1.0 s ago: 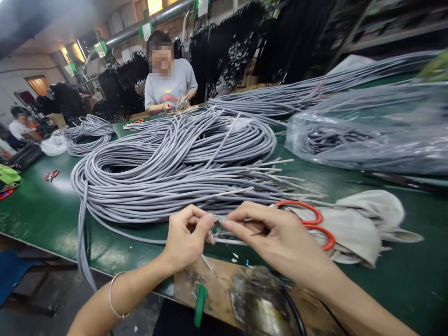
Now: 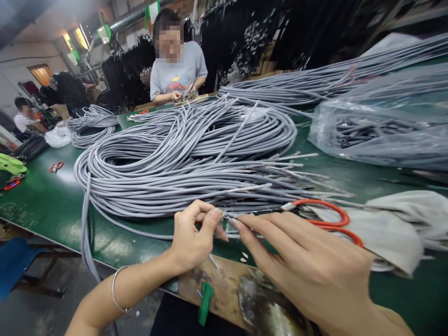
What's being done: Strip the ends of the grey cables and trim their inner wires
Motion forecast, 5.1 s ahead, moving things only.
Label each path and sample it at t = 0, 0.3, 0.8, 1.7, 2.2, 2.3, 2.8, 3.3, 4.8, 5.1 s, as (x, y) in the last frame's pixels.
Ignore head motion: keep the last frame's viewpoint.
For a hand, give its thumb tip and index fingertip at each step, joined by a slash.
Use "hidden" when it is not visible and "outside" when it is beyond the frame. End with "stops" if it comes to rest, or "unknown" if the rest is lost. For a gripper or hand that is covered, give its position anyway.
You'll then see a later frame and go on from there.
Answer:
grey cable with coloured inner wires: (218, 222) (222, 223) (234, 263) (217, 211) (226, 216) (228, 217) (232, 219) (229, 221) (202, 200) (221, 212)
small dark blade tool: hidden hidden hidden (271, 214) (281, 217) (283, 218) (294, 223) (297, 214) (259, 273) (282, 222)
left hand: (224, 207)/(218, 220) (227, 211)/(219, 226) (242, 224)/(228, 240) (194, 203)/(187, 193) (228, 221)/(229, 213) (232, 225)/(231, 215) (244, 237)/(224, 242) (213, 238)/(204, 258) (197, 197)/(201, 206) (214, 212)/(216, 222)
right hand: (240, 219)/(242, 227) (239, 224)/(233, 225) (317, 177)/(329, 205) (241, 200)/(251, 216) (247, 209)/(251, 227) (248, 209)/(250, 227) (249, 203)/(263, 227) (253, 198)/(261, 218) (230, 240)/(227, 248) (233, 207)/(234, 210)

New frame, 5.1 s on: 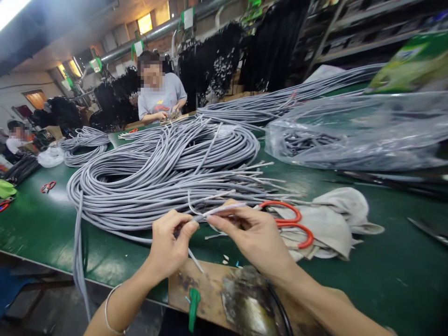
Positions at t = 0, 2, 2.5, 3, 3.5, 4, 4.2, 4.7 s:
grey cable with coloured inner wires: (199, 218) (207, 231) (135, 204) (177, 204) (196, 222) (196, 232) (196, 232) (193, 222)
small dark blade tool: (242, 222) hidden (223, 240) (235, 254) (239, 218) (242, 229) (247, 226) (260, 218)
left hand: (193, 220)/(197, 228) (204, 230)/(210, 221) (148, 199)/(156, 207) (177, 206)/(177, 209) (198, 227)/(197, 210) (204, 238)/(198, 209) (205, 236)/(201, 215) (187, 216)/(192, 237)

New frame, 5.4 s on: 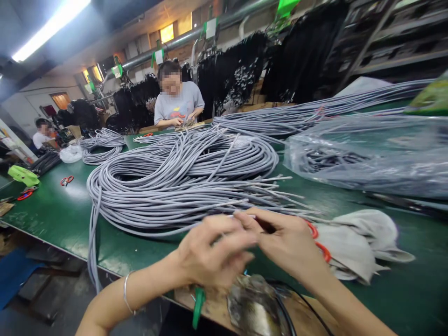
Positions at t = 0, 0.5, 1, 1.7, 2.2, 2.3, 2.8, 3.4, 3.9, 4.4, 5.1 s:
grey cable with coloured inner wires: (181, 231) (213, 228) (195, 223) (220, 222) (219, 222) (219, 220) (221, 221) (220, 222) (222, 224) stops
small dark blade tool: (265, 225) (276, 244) (274, 257) (271, 238) (269, 227) (271, 220) (259, 221) (244, 222) (243, 221) (237, 224) (245, 221)
left hand: (247, 263)/(259, 247) (218, 233)/(221, 227) (193, 221)/(193, 220) (229, 223)/(229, 223) (224, 221)/(223, 231) (219, 219)/(222, 224) (219, 221)/(224, 222) (219, 222)/(222, 222) (221, 224)/(224, 225) (216, 221)/(219, 228) (219, 224)/(223, 226)
right hand: (233, 211)/(237, 230) (238, 220)/(234, 230) (242, 225)/(238, 229) (236, 218)/(232, 240) (235, 215)/(234, 220) (238, 215)/(238, 203) (254, 214)/(249, 216) (256, 217)/(250, 216) (254, 220)/(246, 218) (246, 219)/(240, 222) (240, 226)/(231, 224)

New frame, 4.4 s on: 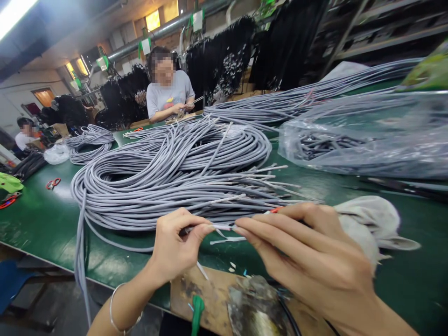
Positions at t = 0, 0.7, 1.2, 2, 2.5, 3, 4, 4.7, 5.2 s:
grey cable with coloured inner wires: (216, 227) (216, 229) (228, 246) (217, 231) (216, 230) (221, 233) (213, 222) (220, 229) (212, 225)
small dark blade tool: (233, 227) (243, 223) (250, 220) (263, 248) (282, 254) (269, 232) (266, 239) (267, 240) hidden
left hand: (210, 223)/(213, 230) (214, 227)/(217, 229) (224, 242)/(228, 246) (214, 230)/(219, 236) (213, 228)/(218, 241) (223, 236)/(219, 246) (210, 224)/(212, 235) (213, 231)/(218, 244) (206, 221)/(216, 233)
right hand: (243, 220)/(237, 225) (237, 229)/(227, 227) (222, 231)/(234, 242) (248, 228)/(226, 231) (239, 227)/(227, 219) (232, 216)/(230, 223) (234, 221)/(224, 193) (233, 229)/(219, 199) (233, 228)/(216, 206)

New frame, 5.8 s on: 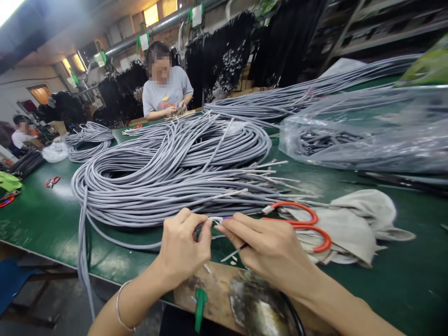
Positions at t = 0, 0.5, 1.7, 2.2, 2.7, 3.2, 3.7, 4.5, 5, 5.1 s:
grey cable with coloured inner wires: (212, 220) (221, 230) (214, 219) (212, 221) (228, 233) (217, 213) (193, 201) (192, 222) (199, 231) (199, 231)
red-handled scissors: (293, 224) (293, 224) (293, 224) (293, 224) (293, 224) (272, 221) (286, 216) (270, 238) (250, 254) (251, 251)
small dark blade tool: hidden hidden hidden (242, 249) (258, 215) (237, 247) (237, 247) hidden hidden hidden
left hand: (208, 220)/(213, 224) (220, 228)/(220, 238) (212, 222)/(213, 223) (206, 219)/(210, 221) (221, 235)/(225, 241) (207, 218)/(222, 211) (190, 202)/(205, 194) (206, 239)/(206, 246) (233, 273)/(226, 259) (234, 270)/(224, 257)
right hand: (222, 224)/(225, 240) (226, 211)/(240, 232) (218, 215)/(213, 216) (220, 219)/(222, 232) (225, 202)/(233, 218) (282, 225)/(258, 216) (263, 224)/(276, 205) (232, 225)/(245, 228) (215, 240)/(232, 249) (215, 239)/(247, 255)

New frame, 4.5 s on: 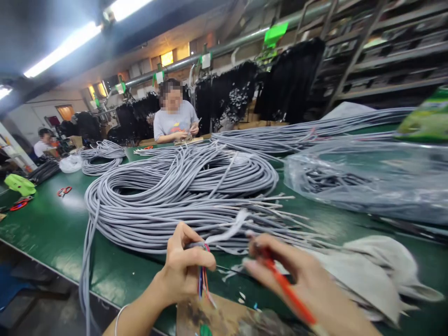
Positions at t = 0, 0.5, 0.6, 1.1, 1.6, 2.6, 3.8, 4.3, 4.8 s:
grey cable with coloured inner wires: (199, 246) (207, 256) (207, 256) (221, 260) (215, 256) (218, 256) (212, 237) (210, 255) (198, 243)
red-handled scissors: (274, 269) (255, 283) (255, 279) (254, 287) (277, 257) (285, 269) (253, 251) (249, 242) (233, 257)
left hand: (214, 265)/(213, 274) (240, 304)/(234, 291) (242, 301)/(232, 289) (222, 264)/(215, 231) (219, 259)/(207, 229) (222, 255)/(213, 227) (216, 239)/(213, 236) (217, 256)/(219, 268) (199, 246)/(206, 268)
right hand: (240, 255)/(253, 259) (223, 268)/(240, 281) (223, 267)/(255, 289) (219, 276)/(255, 286) (249, 240)/(265, 258) (243, 258)/(267, 264) (221, 238)/(232, 241) (216, 242)/(234, 246) (215, 248)/(227, 258)

